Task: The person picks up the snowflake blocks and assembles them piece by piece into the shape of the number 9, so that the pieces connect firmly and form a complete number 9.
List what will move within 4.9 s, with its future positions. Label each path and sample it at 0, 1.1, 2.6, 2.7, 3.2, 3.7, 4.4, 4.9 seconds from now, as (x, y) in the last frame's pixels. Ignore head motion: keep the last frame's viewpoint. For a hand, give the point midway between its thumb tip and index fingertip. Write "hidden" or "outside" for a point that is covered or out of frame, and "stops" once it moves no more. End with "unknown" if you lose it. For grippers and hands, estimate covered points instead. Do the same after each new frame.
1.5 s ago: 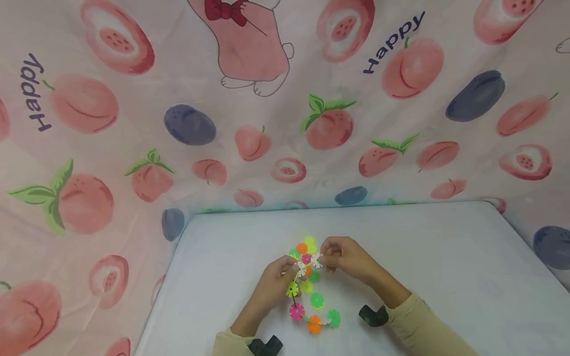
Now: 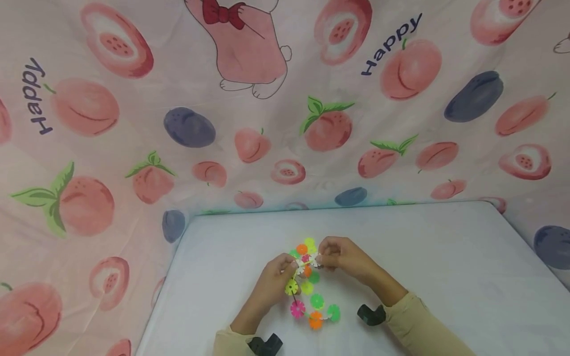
white snowflake block: (314, 260) (304, 249) (302, 252) (304, 255) (305, 257) (307, 260) (307, 258) (307, 255)
left hand: (300, 264) (292, 259) (292, 256) (294, 257) (297, 261) stops

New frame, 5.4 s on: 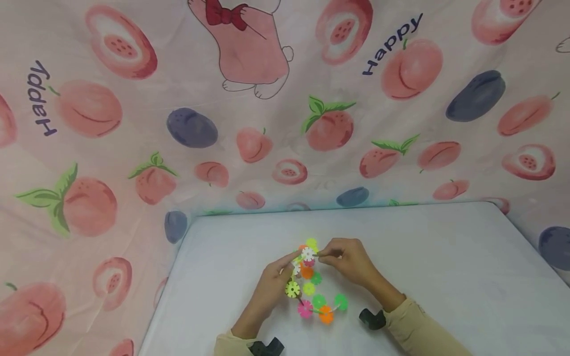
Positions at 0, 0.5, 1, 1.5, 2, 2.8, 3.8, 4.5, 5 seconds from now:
multicolored snowflake block chain: (305, 309) (307, 308) (306, 310) (306, 312) (311, 312) (311, 309) (310, 312) (306, 318) (305, 322)
white snowflake block: (308, 254) (308, 253) (308, 254) (309, 254) (305, 257) (289, 258) (286, 258) (291, 260) (293, 262)
brown snowflake block: (318, 255) (318, 254) (317, 254) (318, 254) (314, 257) (299, 255) (294, 253) (297, 257) (300, 259)
green snowflake block: (316, 279) (316, 279) (316, 279) (316, 279) (316, 279) (316, 279) (317, 276) (317, 262) (313, 257)
right hand: (320, 258) (319, 256) (319, 258) (319, 257) (317, 260) (318, 262) (319, 275) (318, 260) (314, 256)

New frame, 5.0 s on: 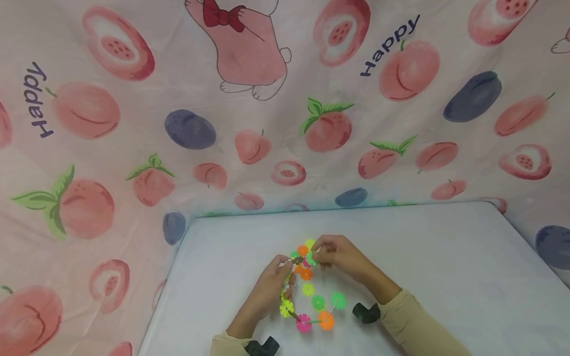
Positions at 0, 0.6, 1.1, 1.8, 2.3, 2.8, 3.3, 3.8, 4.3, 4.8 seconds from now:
multicolored snowflake block chain: (304, 322) (305, 321) (302, 321) (305, 325) (305, 323) (301, 321) (301, 320) (300, 320) (314, 314) (316, 311)
green snowflake block: (312, 258) (311, 261) (310, 262) (310, 263) (308, 259) (300, 256) (298, 255) stops
green snowflake block: (318, 302) (318, 302) (318, 302) (318, 302) (318, 302) (318, 302) (317, 298) (318, 281) (318, 261) (313, 251)
right hand: (313, 256) (311, 259) (311, 260) (310, 260) (315, 255) (314, 278) (317, 298) (321, 281) (320, 261) (314, 254)

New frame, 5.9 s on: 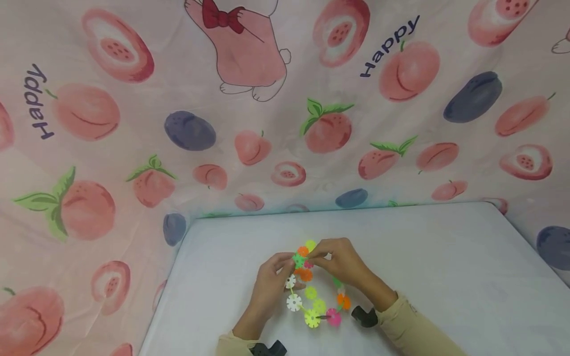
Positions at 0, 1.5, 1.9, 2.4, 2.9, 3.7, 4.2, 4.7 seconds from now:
multicolored snowflake block chain: (317, 318) (308, 315) (301, 306) (303, 300) (302, 299) (301, 299) (302, 300) (303, 310)
white snowflake block: (290, 282) (281, 281) (275, 278) (273, 272) (273, 272) (272, 272) (272, 273) (277, 278)
green snowflake block: (298, 261) (289, 260) (279, 256) (274, 250) (274, 250) (273, 250) (273, 251) (281, 256)
green snowflake block: (305, 258) (294, 256) (289, 251) (282, 244) (281, 244) (280, 244) (280, 245) (288, 250)
yellow snowflake block: (311, 293) (311, 293) (311, 293) (311, 293) (309, 292) hidden hidden (334, 254)
yellow snowflake block: (320, 307) (320, 307) (320, 307) (320, 307) (320, 307) (325, 302) (331, 296) (331, 296)
left hand: (299, 257) (286, 256) (276, 252) (272, 248) (272, 248) (271, 248) (272, 249) (278, 253)
right hand: (309, 262) (321, 258) (326, 255) (318, 280) (311, 291) (320, 284) (330, 279) (333, 257)

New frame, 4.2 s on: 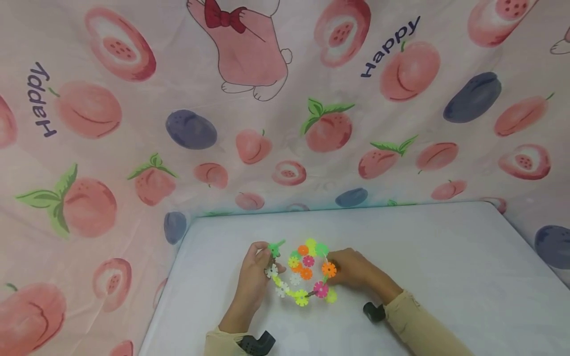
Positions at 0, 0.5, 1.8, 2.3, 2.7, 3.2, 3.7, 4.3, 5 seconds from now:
multicolored snowflake block chain: (302, 298) (302, 308) (301, 321) (301, 319) (302, 320) (303, 317) (305, 317) (306, 311) (298, 309)
white snowflake block: (273, 271) (277, 276) (284, 284) (287, 282) (289, 283) (286, 284) hidden hidden (271, 282)
green snowflake block: (273, 249) (281, 254) (292, 263) (295, 261) (296, 262) (294, 265) (286, 268) (279, 263) (269, 256)
green snowflake block: (281, 243) (288, 248) (299, 259) (301, 259) (302, 259) (299, 262) hidden hidden hidden
yellow snowflake block: hidden (334, 252) (310, 253) (310, 255) (309, 256) (306, 260) (305, 260) (297, 255) (287, 249)
left hand: (272, 247) (278, 251) (290, 258) (293, 256) (294, 258) (295, 256) (304, 258) (294, 252) (285, 249)
right hand: (329, 277) (333, 256) (311, 253) (312, 256) (312, 258) (310, 260) (306, 261) (329, 251) (330, 280)

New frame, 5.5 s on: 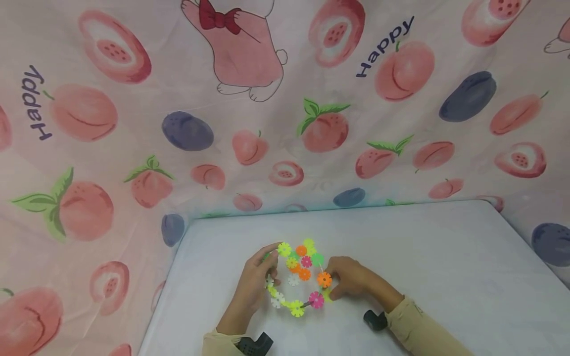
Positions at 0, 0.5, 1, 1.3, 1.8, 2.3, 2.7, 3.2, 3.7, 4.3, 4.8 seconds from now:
multicolored snowflake block chain: (297, 309) (298, 309) (299, 309) (301, 309) (304, 309) (308, 310) (309, 310) (309, 309) (311, 311) (312, 310) (310, 304)
green snowflake block: (267, 257) (268, 257) hidden hidden hidden (279, 258) (279, 260) hidden hidden hidden (271, 261)
yellow snowflake block: (284, 249) (285, 249) (286, 248) (288, 249) (291, 248) (296, 249) (297, 248) (298, 249) (299, 252) (296, 251) (289, 246)
yellow snowflake block: (328, 294) (329, 278) (330, 262) (329, 254) (319, 248) (310, 252) (308, 253) (309, 253) (309, 254) (308, 254) (298, 247)
left hand: (282, 249) (283, 249) (283, 247) (285, 247) (288, 248) (293, 246) (295, 246) (297, 247) (299, 250) (295, 249) (286, 245)
right hand: (328, 290) (331, 280) (334, 261) (334, 253) (324, 250) (315, 256) (313, 257) (315, 259) (316, 261) (312, 257) (325, 254)

